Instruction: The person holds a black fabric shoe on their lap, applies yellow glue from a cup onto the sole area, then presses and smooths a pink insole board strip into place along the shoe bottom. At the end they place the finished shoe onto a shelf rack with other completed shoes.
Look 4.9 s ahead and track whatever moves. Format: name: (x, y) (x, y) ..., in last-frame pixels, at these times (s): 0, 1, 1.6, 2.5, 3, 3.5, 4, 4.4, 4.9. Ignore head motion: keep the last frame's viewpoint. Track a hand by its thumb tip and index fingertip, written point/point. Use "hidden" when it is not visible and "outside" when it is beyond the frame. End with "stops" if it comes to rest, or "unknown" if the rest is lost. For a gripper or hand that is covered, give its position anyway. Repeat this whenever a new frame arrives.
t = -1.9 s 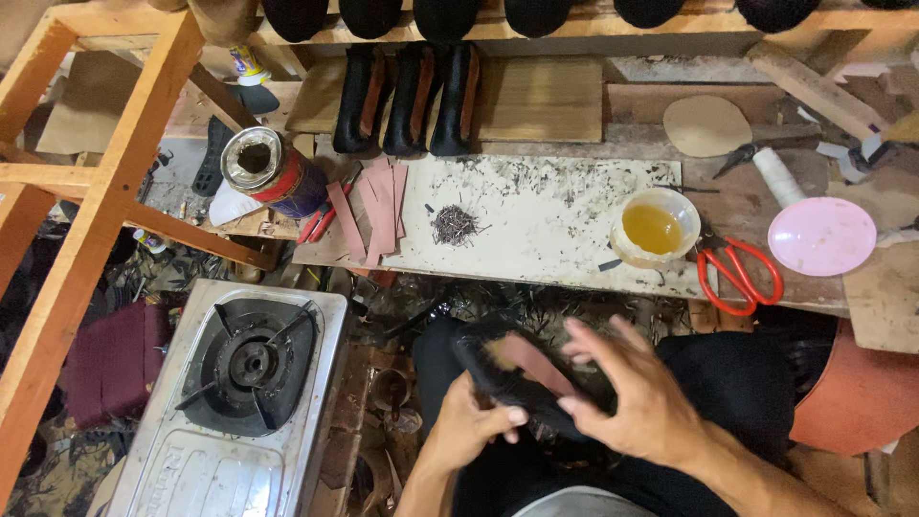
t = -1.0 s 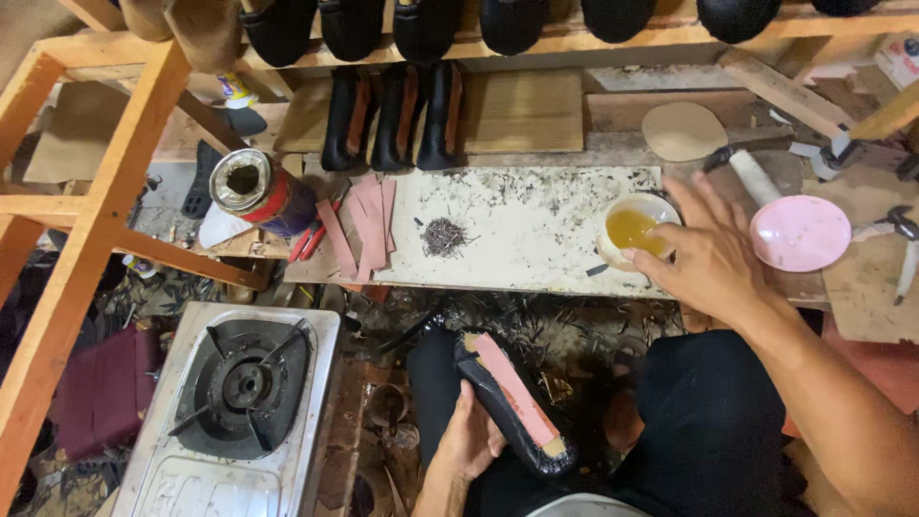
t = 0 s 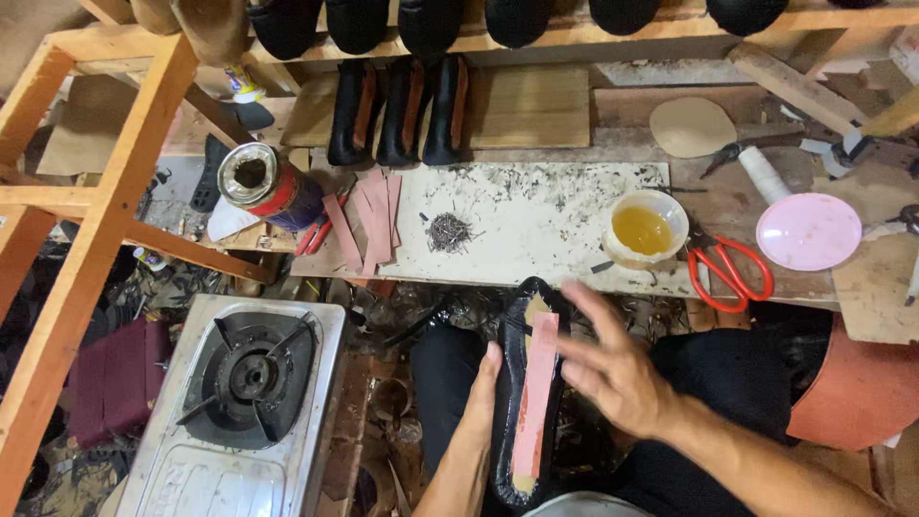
black shoe on wooden last with pink sole strip: (527, 392) (507, 411) (530, 414) (531, 393) (531, 366) (533, 358) (533, 355) (533, 359) (539, 360)
left hand: (491, 344)/(539, 340) (479, 370)/(505, 340) (504, 368)/(526, 333) (496, 362)/(526, 329) (501, 335)/(524, 304) (501, 328)/(509, 304) (509, 331)/(510, 302) (510, 329)/(511, 306) (513, 329)/(517, 310)
right hand: (561, 381)/(542, 346) (630, 257)/(642, 252) (553, 422)/(533, 394) (617, 319)/(595, 314) (565, 439)/(538, 404) (556, 464)/(533, 429) (548, 435)/(530, 399) (550, 452)/(532, 422) (554, 477)/(529, 443)

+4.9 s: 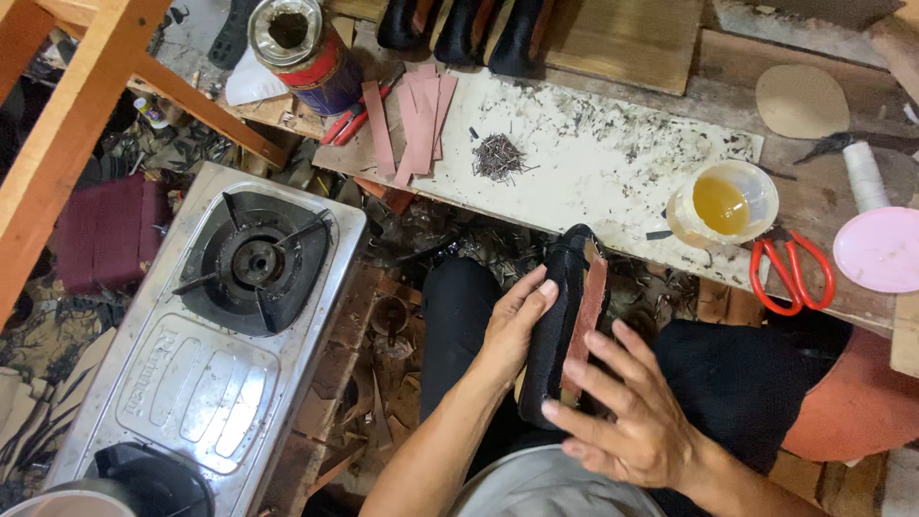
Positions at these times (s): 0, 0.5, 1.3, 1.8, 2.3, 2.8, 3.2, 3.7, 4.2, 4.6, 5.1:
black shoe on wooden last with pink sole strip: (564, 325) (548, 299) (587, 210) (629, 45) (620, 23) (614, 34) stops
left hand: (548, 288)/(551, 268) (520, 275)/(507, 246) (490, 269)/(483, 230) (495, 289)/(484, 256) (505, 281)/(492, 244) (511, 271)/(495, 236) (514, 277)/(497, 236) (519, 273)/(505, 239) (531, 277)/(521, 242) (538, 276)/(531, 247) (525, 284)/(522, 260)
right hand: (569, 449)/(551, 411) (562, 422)/(612, 324) (597, 292)/(647, 234) (606, 68)/(682, 56) (580, 18)/(663, 19) (570, 55)/(643, 70) (756, 123)/(906, 21) outside outside outside unknown

